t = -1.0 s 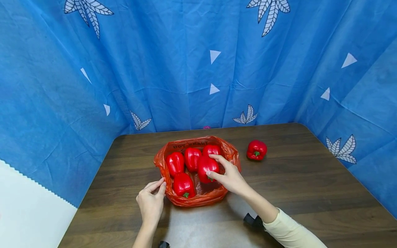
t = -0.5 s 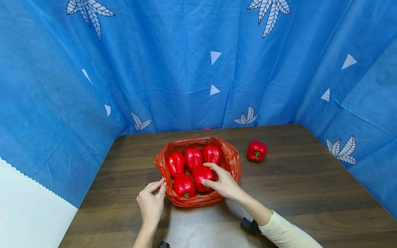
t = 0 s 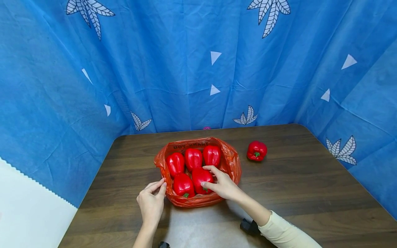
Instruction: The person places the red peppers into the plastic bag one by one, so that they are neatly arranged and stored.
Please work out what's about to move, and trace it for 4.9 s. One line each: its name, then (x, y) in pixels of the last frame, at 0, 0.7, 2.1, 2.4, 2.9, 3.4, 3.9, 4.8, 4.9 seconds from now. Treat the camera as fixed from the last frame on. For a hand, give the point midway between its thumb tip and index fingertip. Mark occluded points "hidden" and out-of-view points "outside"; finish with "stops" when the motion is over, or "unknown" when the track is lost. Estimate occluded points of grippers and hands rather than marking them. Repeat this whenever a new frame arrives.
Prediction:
red bell pepper: (257, 151) (257, 151) (257, 151) (257, 151) (256, 151) (257, 151) (252, 142) (221, 164) (220, 166)
right hand: (201, 177) (202, 178) (267, 138) (266, 140) (263, 144) (262, 145) (259, 137) (223, 162) (222, 164)

